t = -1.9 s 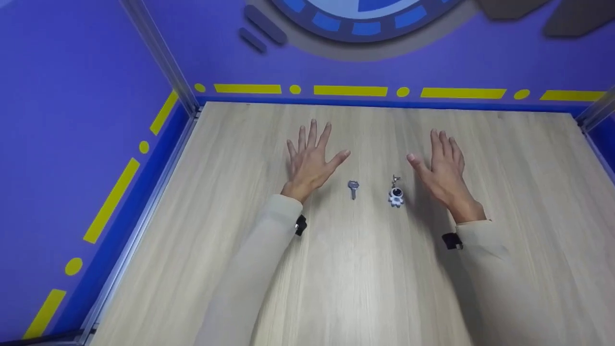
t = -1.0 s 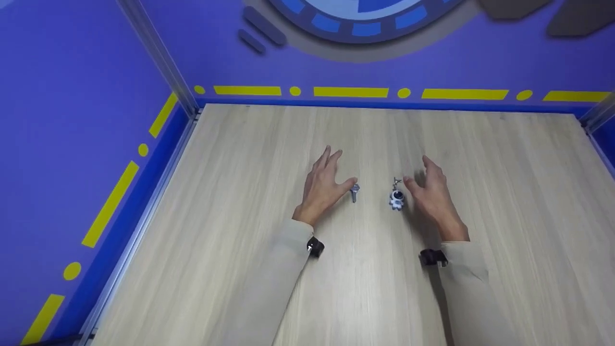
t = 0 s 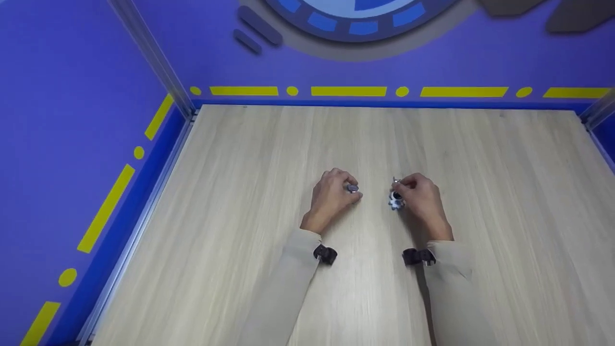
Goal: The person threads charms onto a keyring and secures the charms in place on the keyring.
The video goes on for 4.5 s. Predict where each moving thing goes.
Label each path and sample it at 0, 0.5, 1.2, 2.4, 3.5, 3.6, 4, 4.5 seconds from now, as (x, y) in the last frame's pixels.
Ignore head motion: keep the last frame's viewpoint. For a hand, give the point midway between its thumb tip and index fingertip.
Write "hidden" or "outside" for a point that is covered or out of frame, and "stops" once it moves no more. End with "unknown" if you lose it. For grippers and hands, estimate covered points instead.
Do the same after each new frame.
small silver key: (353, 189) (352, 189) (352, 190) (362, 191) (372, 192) stops
white astronaut keychain: (396, 198) (397, 203) (396, 205) (391, 208) (380, 203) stops
left hand: (361, 193) (356, 194) (358, 194) (364, 198) (379, 199) stops
right hand: (401, 189) (402, 193) (403, 196) (391, 199) (384, 194) stops

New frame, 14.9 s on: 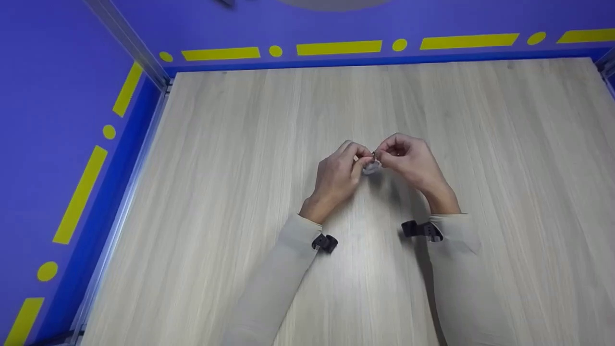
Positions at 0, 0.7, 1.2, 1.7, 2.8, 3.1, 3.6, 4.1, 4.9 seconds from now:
small silver key: (368, 158) (368, 159) (364, 159) (354, 156) (348, 152) (347, 159) (348, 163) stops
white astronaut keychain: (372, 167) (372, 166) (366, 168) (371, 160) (381, 153) (379, 157) (377, 163) stops
left hand: (372, 162) (371, 156) (369, 151) (361, 144) (350, 149) (349, 155) (352, 161) (351, 166) (351, 167)
right hand: (382, 159) (381, 157) (371, 165) (369, 164) (382, 153) (382, 157) (381, 165) (382, 166) (388, 165)

